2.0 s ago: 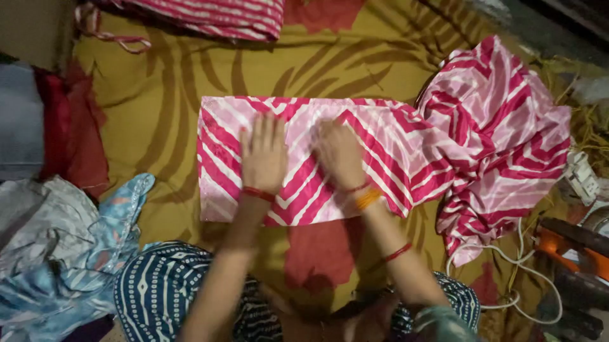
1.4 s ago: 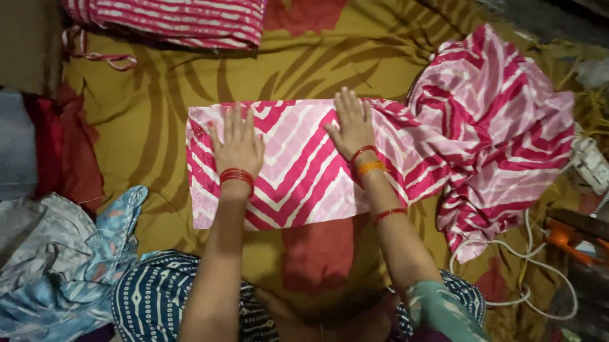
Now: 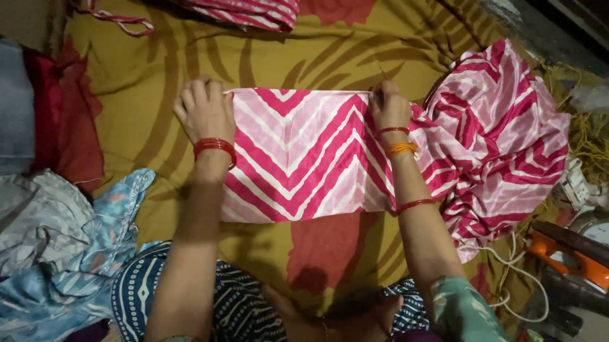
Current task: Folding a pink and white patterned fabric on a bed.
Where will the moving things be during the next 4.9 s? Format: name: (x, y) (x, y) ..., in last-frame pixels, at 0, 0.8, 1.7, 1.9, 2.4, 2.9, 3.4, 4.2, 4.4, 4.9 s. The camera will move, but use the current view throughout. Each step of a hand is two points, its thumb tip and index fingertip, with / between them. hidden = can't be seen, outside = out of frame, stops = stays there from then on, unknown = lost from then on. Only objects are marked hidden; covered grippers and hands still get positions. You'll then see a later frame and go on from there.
pink and white zigzag fabric: (419, 157) (421, 166) (448, 171) (445, 171) (448, 173) (402, 162) (392, 157) (397, 160) (398, 160) (412, 158)
left hand: (232, 95)/(219, 85) (235, 126)/(210, 116) (365, 127)/(356, 116) (328, 124)/(328, 115) (298, 149)/(313, 119) (173, 148)/(165, 94) (266, 147)/(240, 137) (290, 165)/(276, 144) (303, 172)/(294, 139) (303, 174)/(297, 144)
right hand: (369, 95)/(376, 93) (231, 208)/(227, 194) (347, 196)/(349, 193) (358, 202)/(363, 199) (299, 213)/(302, 205) (202, 232)/(194, 217) (277, 214)/(277, 207) (305, 210)/(306, 203) (322, 215)/(324, 201) (331, 206)/(332, 199)

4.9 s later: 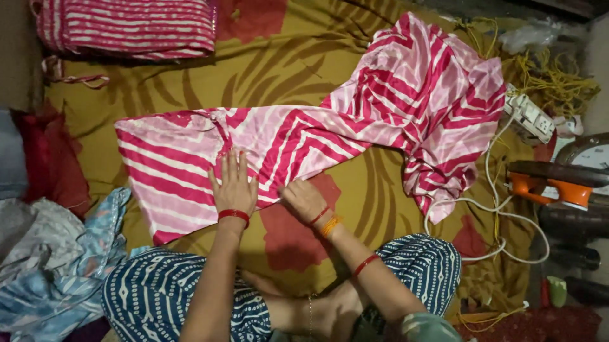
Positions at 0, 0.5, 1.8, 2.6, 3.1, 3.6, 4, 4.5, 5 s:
pink and white zigzag fabric: (343, 133) (334, 128) (340, 148) (334, 168) (338, 188) (327, 191) (328, 190) (343, 179) (352, 170)
left hand: (255, 176)/(241, 151) (258, 176)/(243, 149) (293, 197)/(295, 193) (271, 130)/(273, 103) (276, 160)/(279, 146) (293, 174)/(293, 156) (300, 165)/(302, 147) (277, 169)/(283, 161) (266, 134)/(263, 129)
right hand: (285, 195)/(283, 189) (330, 137)/(335, 131) (331, 242)/(329, 240) (340, 138)/(341, 130) (315, 155)/(315, 145) (314, 160)/(312, 149) (317, 167)/(319, 156) (371, 180)/(368, 169) (388, 197)/(385, 179)

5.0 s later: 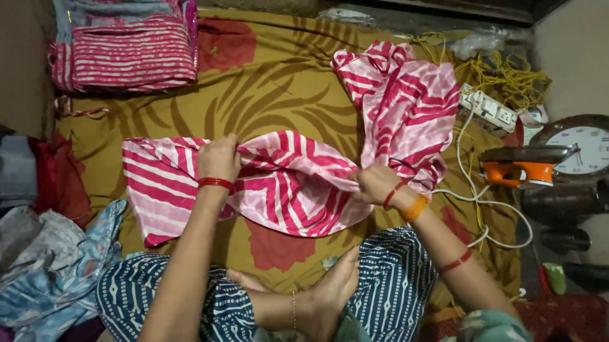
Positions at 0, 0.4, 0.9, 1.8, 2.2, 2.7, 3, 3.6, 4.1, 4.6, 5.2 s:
pink and white zigzag fabric: (319, 176) (330, 176) (335, 162) (314, 153) (316, 151) (315, 144) (318, 150) (310, 158) (305, 137) (299, 126) (304, 145)
left hand: (235, 150)/(232, 145) (252, 161)/(252, 157) (252, 135)/(246, 132) (230, 206)/(248, 186) (262, 198)/(263, 195) (258, 176)/(258, 173) (246, 166)/(244, 169) (252, 215)/(250, 215) (241, 137)/(240, 139) (234, 115)/(229, 108) (254, 206)/(255, 199)
right hand: (357, 198)/(354, 182) (506, 197)/(506, 195) (450, 99)/(452, 98) (313, 237)/(312, 223) (325, 193)/(326, 186) (398, 163)/(398, 163) (366, 180)/(373, 166) (491, 162)/(477, 162) (441, 79)/(443, 74) (399, 61)/(412, 46) (381, 143)/(381, 148)

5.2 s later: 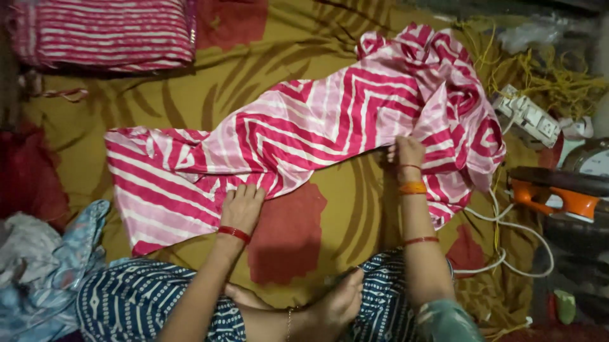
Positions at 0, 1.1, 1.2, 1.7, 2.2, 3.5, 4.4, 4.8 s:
pink and white zigzag fabric: (314, 133) (295, 145) (283, 146) (252, 142) (245, 143) (222, 145) (251, 151) (255, 144)
left hand: (256, 199)/(257, 191) (143, 198)/(124, 152) (110, 197)/(87, 146) (97, 173)/(86, 153) (136, 129)/(90, 116) (138, 139)/(109, 115) (189, 132)/(178, 108) (186, 133)/(176, 119)
right hand: (399, 135)/(397, 142) (196, 186)/(186, 160) (184, 181)/(178, 152) (165, 174)/(159, 152) (169, 124)/(164, 108) (149, 141)/(135, 121) (289, 136)/(297, 103) (310, 97)/(307, 82)

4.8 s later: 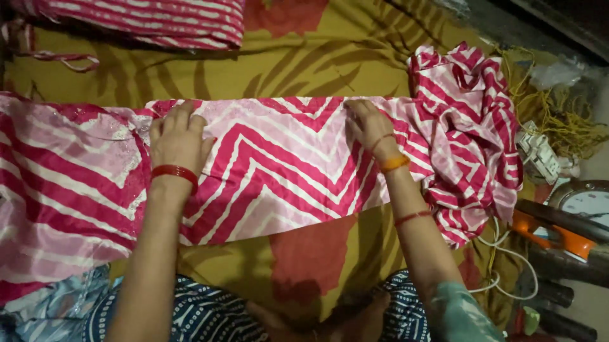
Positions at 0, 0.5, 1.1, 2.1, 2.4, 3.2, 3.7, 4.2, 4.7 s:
pink and white zigzag fabric: (285, 161) (284, 159) (273, 169) (296, 168) (297, 171) (300, 176) (301, 162) stops
left hand: (213, 140)/(202, 123) (189, 109)/(174, 102) (194, 145)/(175, 122) (233, 185)/(218, 158) (264, 197)/(249, 167) (250, 197)/(228, 173) (269, 190)/(267, 161) stops
right hand: (349, 120)/(348, 103) (368, 100)/(374, 99) (265, 165)/(275, 127) (357, 176)/(375, 152) (330, 191)/(342, 168) (361, 184)/(370, 176) (278, 199)/(277, 168) (277, 164)/(284, 129) (311, 151)/(321, 119)

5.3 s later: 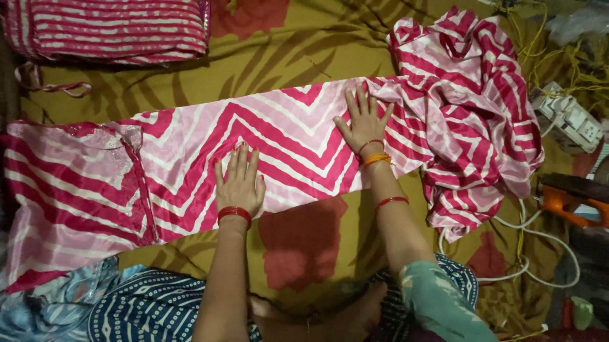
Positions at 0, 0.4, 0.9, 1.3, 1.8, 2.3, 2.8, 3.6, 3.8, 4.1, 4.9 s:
pink and white zigzag fabric: (290, 147) (289, 150) (273, 147) (268, 147) (227, 159) (204, 168) (184, 175) (266, 149) (257, 152) (248, 149) (238, 153)
left hand: (259, 177)/(254, 148) (260, 178)/(255, 150) (252, 162)/(245, 133) (207, 139)/(201, 118) (57, 181)/(33, 163) (45, 195)/(9, 179) (42, 195)/(6, 181) (118, 168)/(89, 166) (101, 168)/(92, 164) (86, 165)/(60, 156) (174, 135)/(169, 128)
right hand: (334, 118)/(347, 90) (339, 105)/(357, 82) (259, 147)/(262, 117) (260, 144)/(263, 116) (230, 144)/(233, 123) (137, 164)/(148, 147) (107, 170)/(116, 158) (238, 143)/(237, 107) (200, 144)/(191, 113) (203, 150)/(197, 126) (166, 186)/(162, 167)

